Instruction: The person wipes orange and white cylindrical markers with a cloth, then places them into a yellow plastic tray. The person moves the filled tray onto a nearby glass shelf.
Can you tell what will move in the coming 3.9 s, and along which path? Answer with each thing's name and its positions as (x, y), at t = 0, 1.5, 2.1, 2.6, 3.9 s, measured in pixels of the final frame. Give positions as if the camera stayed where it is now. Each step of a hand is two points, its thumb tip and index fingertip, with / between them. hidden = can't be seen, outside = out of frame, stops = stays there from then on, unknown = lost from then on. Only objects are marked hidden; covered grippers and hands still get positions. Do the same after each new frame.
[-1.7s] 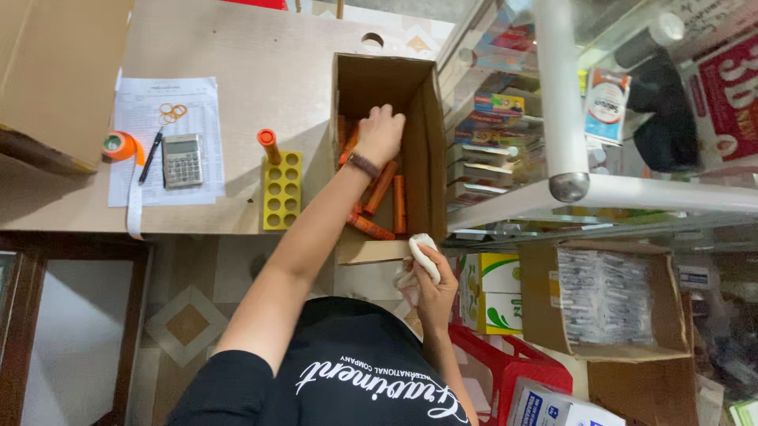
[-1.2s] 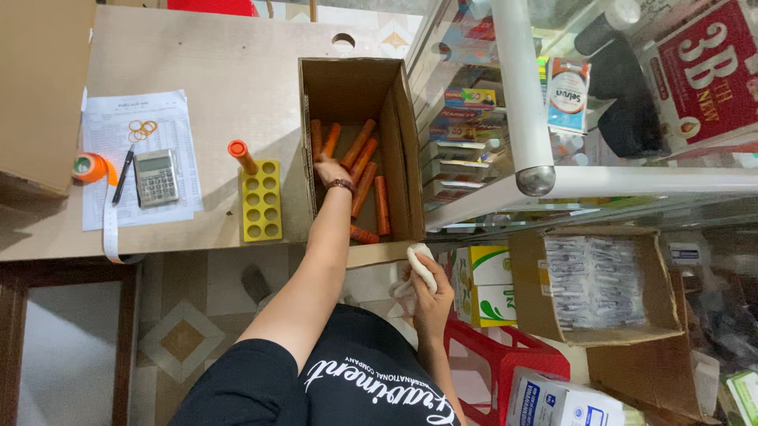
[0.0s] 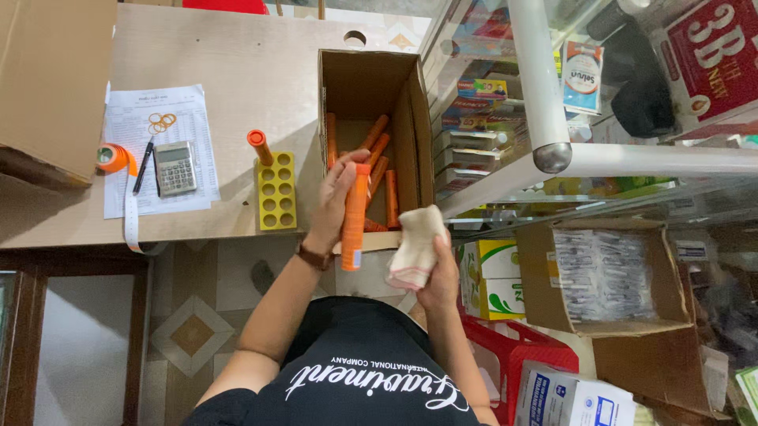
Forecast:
white cloth: (416, 246) (367, 259) (409, 231) (380, 239) (394, 245)
orange cylindrical marker: (354, 218) (357, 217) (380, 236) (368, 207) (269, 120)
left hand: (351, 169)/(366, 158) (328, 175)/(352, 163) (366, 191)/(388, 189) (349, 175)/(362, 169) (282, 121)/(268, 105)
right hand: (437, 237)/(430, 216) (356, 271)/(356, 247) (406, 239)/(406, 213) (368, 254)/(364, 234) (395, 240)/(393, 220)

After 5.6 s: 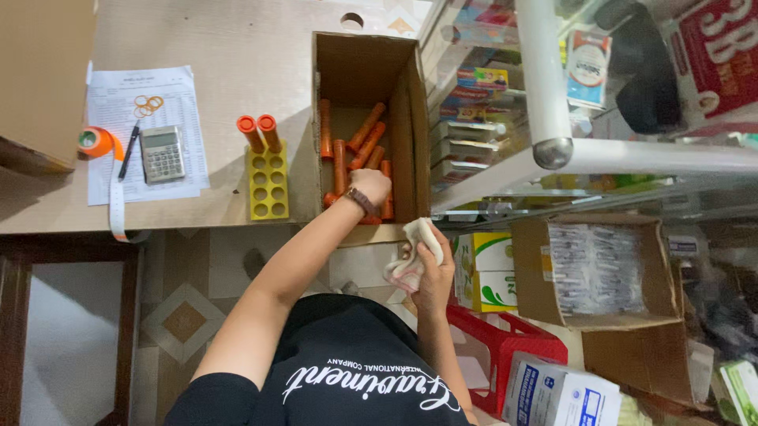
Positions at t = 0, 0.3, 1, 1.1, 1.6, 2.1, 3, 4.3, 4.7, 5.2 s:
white cloth: (416, 251) (419, 259) (420, 259) (420, 257) (426, 241) (354, 237) (361, 244) (352, 239) (382, 246) (392, 236)
orange cylindrical marker: (359, 214) (359, 214) (364, 212) (363, 200) (369, 190) (354, 207) (347, 199) (330, 194) (342, 200) (246, 138)
left hand: (381, 190)/(381, 183) (330, 151)/(349, 143) (372, 167)/(361, 152) (371, 168)/(368, 154) (355, 155)/(358, 136) (335, 181)/(362, 172) (316, 165)/(336, 152) (300, 172)/(307, 158) (319, 175)/(316, 149) (237, 127)/(215, 107)
right hand: (421, 246)/(426, 224) (423, 254)/(428, 234) (424, 254)/(431, 232) (423, 253)/(433, 232) (437, 240)/(438, 217) (347, 265)/(348, 231) (348, 269)/(358, 234) (347, 255)/(342, 235) (375, 248)/(376, 231) (390, 230)/(393, 215)

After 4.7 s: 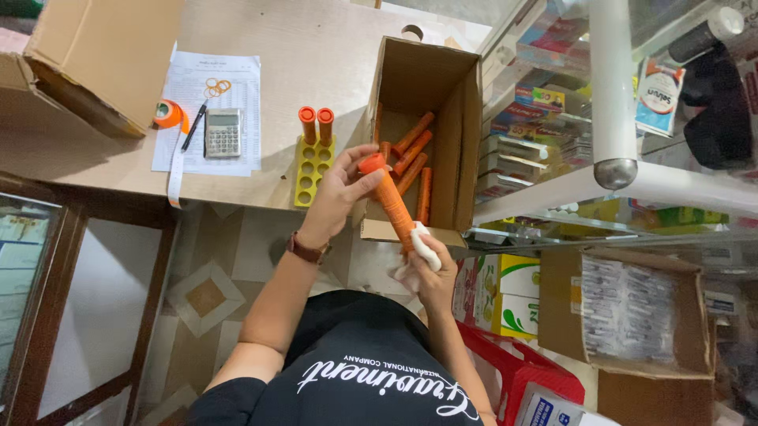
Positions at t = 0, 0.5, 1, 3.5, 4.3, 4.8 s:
white cloth: (419, 252) (430, 244) (425, 246) (448, 240) (465, 242) (463, 268)
orange cylindrical marker: (390, 201) (305, 130) (298, 130) (299, 145) stops
left hand: (376, 173)/(376, 149) (302, 119)/(286, 99) (309, 131)/(298, 111) (341, 244)/(338, 231) (433, 188)/(426, 170) (438, 211)/(429, 217)
right hand: (412, 253)/(416, 237) (430, 238)/(434, 224) (424, 242)/(427, 227) (452, 236)/(458, 222) (470, 238)/(479, 224) (468, 267)/(476, 252)

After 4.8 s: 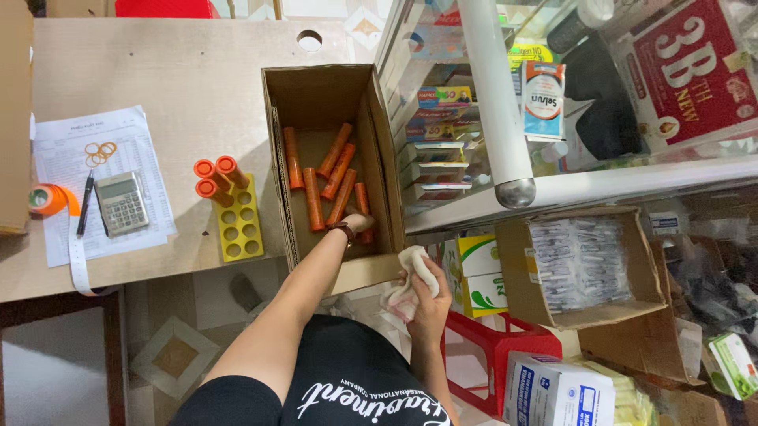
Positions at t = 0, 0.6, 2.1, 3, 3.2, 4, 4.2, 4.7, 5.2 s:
white cloth: (411, 278) (410, 289) (346, 264) (369, 286) (385, 274) (351, 269) (362, 275) (365, 263) (373, 261)
orange cylindrical marker: (364, 211) (363, 204) (344, 250) (332, 255) (338, 253) (333, 238) (324, 239) (306, 235) (223, 167)
left hand: (381, 217)/(375, 223) (380, 212)/(368, 209) (321, 245)/(351, 235) (293, 208)/(327, 198) (301, 208)/(329, 197) (314, 209)/(327, 199) (290, 208)/(308, 197) (278, 209)/(278, 179) (232, 162)/(211, 141)
right hand: (415, 276)/(420, 258) (413, 285)/(416, 266) (336, 280)/(342, 249) (358, 299)/(362, 266) (382, 279)/(383, 253) (344, 284)/(333, 269) (356, 291)/(351, 273) (358, 269)/(358, 250) (371, 259)/(371, 240)

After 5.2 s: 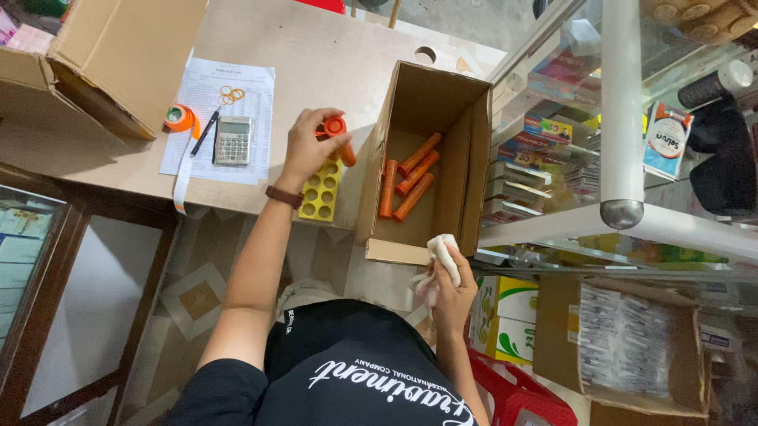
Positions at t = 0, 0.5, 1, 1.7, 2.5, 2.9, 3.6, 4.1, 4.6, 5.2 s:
white cloth: (439, 264) (432, 267) (434, 268) (442, 279) (451, 285) (461, 295) (455, 292) (462, 271) (404, 260) (410, 247)
orange cylindrical marker: (340, 138) (332, 146) (332, 147) (334, 153) (331, 161) stops
orange cylindrical marker: (413, 196) (413, 196) (413, 196) (413, 196) (413, 196) (421, 200) (423, 195) (431, 235) (417, 237) (425, 237)
left hand: (349, 136)/(340, 113) (346, 151)/(340, 130) (343, 153)/(338, 130) (342, 151)/(339, 141) (438, 212)/(437, 203) (422, 197)/(415, 192) (425, 194)/(429, 185) (414, 193)/(421, 176) (393, 199)/(415, 190) (404, 214)/(436, 205)
right hand: (438, 261)/(443, 244) (428, 266)/(431, 250) (429, 267)/(432, 250) (437, 276)/(443, 260) (448, 284)/(457, 266) (457, 297)/(465, 281) (454, 295)/(466, 278) (469, 274)/(477, 254) (391, 282)/(404, 250) (395, 267)/(407, 236)

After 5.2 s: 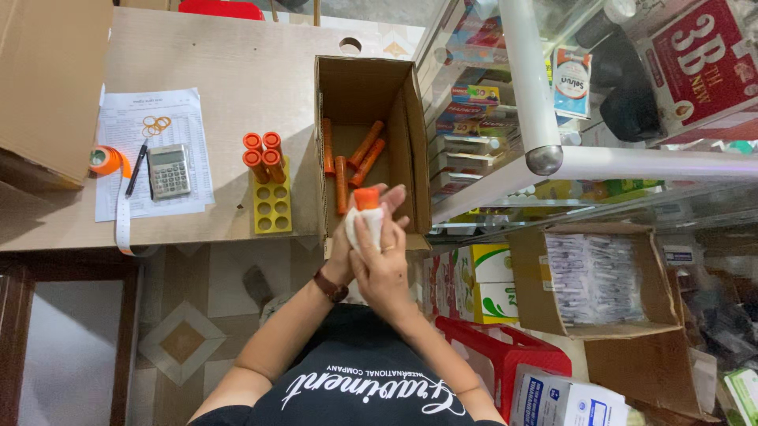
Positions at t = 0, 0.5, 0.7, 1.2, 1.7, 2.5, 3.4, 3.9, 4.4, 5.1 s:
white cloth: (365, 228) (383, 257) (394, 261) (395, 219) (377, 244) (384, 253) (398, 251) (398, 250) (404, 249) (423, 263)
orange cylindrical marker: (367, 213) (360, 217) (365, 219) (383, 212) (360, 207) (343, 210) (253, 172) (258, 174) (257, 178) (255, 183)
left hand: (352, 199)/(383, 184) (331, 177)/(363, 170) (339, 178)/(365, 175) (377, 202)/(387, 200) (339, 179)/(350, 174) (336, 182)/(330, 166) (260, 177)/(254, 154) (262, 179)/(261, 155) (278, 158)/(274, 149) (364, 188)/(360, 191)
right hand: (355, 252)/(359, 218) (374, 271)/(376, 244) (386, 269)/(389, 246) (383, 235)/(388, 205) (372, 263)/(362, 244) (381, 256)/(380, 241) (402, 245)/(402, 228) (404, 244)/(404, 228) (407, 246)/(407, 228) (429, 259)/(431, 243)

